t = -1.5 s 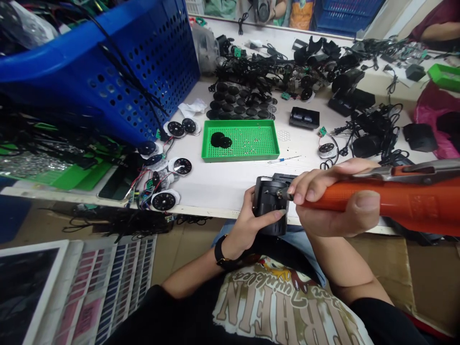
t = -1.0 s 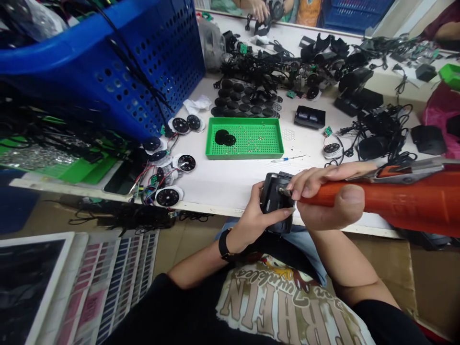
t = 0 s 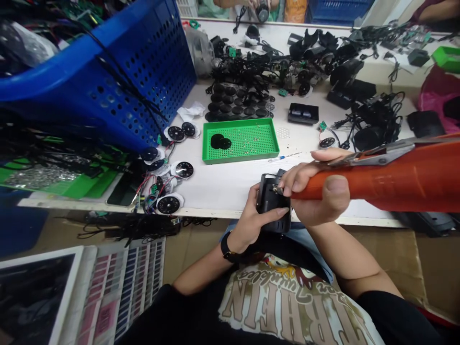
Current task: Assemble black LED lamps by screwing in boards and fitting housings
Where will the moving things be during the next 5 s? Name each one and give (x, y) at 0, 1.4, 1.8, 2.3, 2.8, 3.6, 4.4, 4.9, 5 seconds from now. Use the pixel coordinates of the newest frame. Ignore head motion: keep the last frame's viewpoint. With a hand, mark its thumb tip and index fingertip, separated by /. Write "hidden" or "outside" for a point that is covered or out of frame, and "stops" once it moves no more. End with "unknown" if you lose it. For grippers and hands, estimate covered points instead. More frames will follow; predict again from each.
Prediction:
orange electric screwdriver: (385, 180) (364, 226) (358, 223) (367, 207) (384, 187) (382, 189) (388, 193) (398, 194) (397, 192)
black LED lamp with bracket: (274, 203) (261, 189) (261, 188) (260, 188) (267, 198) (274, 201) (271, 204) stops
left hand: (286, 209)/(270, 185) (261, 185)/(252, 178) (262, 183)/(252, 176) (263, 185)/(250, 177) (270, 194)/(257, 182) (279, 200)/(266, 186) (272, 203)/(265, 185) stops
right hand: (326, 182)/(320, 162) (312, 235)/(304, 208) (310, 229)/(302, 210) (324, 214)/(310, 185) (335, 187)/(325, 165) (332, 186)/(323, 176) (364, 200)/(346, 168) unknown

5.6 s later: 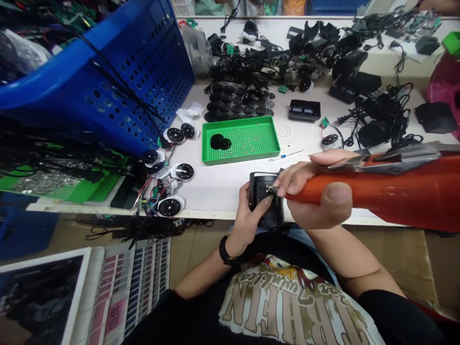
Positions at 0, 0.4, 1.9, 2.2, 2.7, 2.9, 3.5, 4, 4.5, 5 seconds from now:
orange electric screwdriver: (385, 190) (333, 206) (333, 229) (329, 232) (354, 188) (359, 179) (377, 200) (388, 207) (397, 186) (363, 79)
black LED lamp with bracket: (267, 200) (271, 205) (263, 194) (268, 193) (253, 197) (251, 199) (251, 197) (253, 195) (250, 197) (250, 206)
left hand: (270, 197)/(258, 183) (279, 204)/(267, 182) (267, 190)/(258, 177) (271, 188)/(261, 175) (248, 193)/(256, 182) (242, 197)/(253, 180) (248, 194)/(245, 181) (253, 191)/(246, 181) (245, 194)/(246, 181) (244, 208)/(248, 187)
right hand: (324, 191)/(311, 158) (344, 217)/(321, 181) (320, 230)/(308, 214) (325, 230)/(315, 220) unknown

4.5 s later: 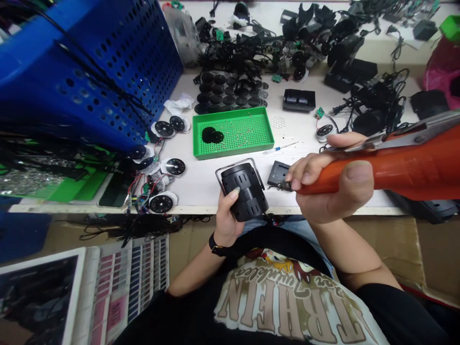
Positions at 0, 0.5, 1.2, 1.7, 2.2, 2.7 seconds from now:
orange electric screwdriver: (388, 169) (356, 59) (318, 67) stops
black LED lamp with bracket: (244, 191) (243, 200) (250, 196) (255, 201) (270, 191) (457, 203)
left hand: (237, 188)/(239, 175) (236, 202)/(242, 181) (248, 195)/(246, 174) (252, 200)/(247, 176) (262, 185)/(259, 171) (419, 218)/(427, 188)
right hand: (354, 162)/(336, 142) (316, 96)/(299, 72) (284, 154)/(308, 115) (275, 195)/(282, 168) (263, 236)/(287, 179) outside

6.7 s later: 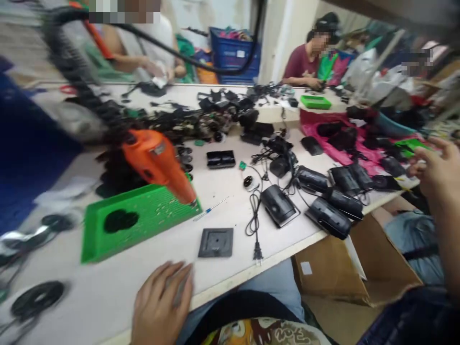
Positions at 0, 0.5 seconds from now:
right hand: (396, 142)/(407, 134) (257, 221)/(247, 193)

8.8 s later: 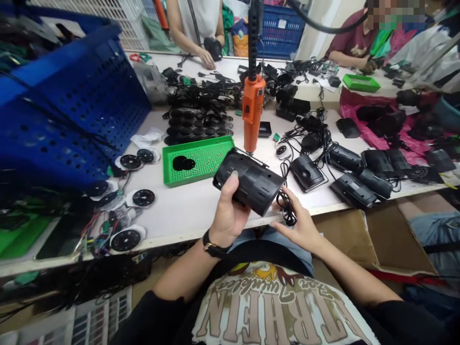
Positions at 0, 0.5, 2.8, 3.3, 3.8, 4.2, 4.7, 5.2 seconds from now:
black LED lamp with bracket and cord: (249, 181) (169, 192) hidden hidden (227, 202) (229, 204) (228, 204) (221, 206)
left hand: (236, 170)/(246, 166) (163, 182)/(158, 180) unknown
right hand: (275, 220)/(283, 185) (235, 214)/(230, 206) (274, 172)/(275, 189) (261, 184)/(261, 198) (250, 191)/(251, 202) (242, 228)/(236, 181) (238, 230)/(221, 180) (238, 216)/(234, 163)

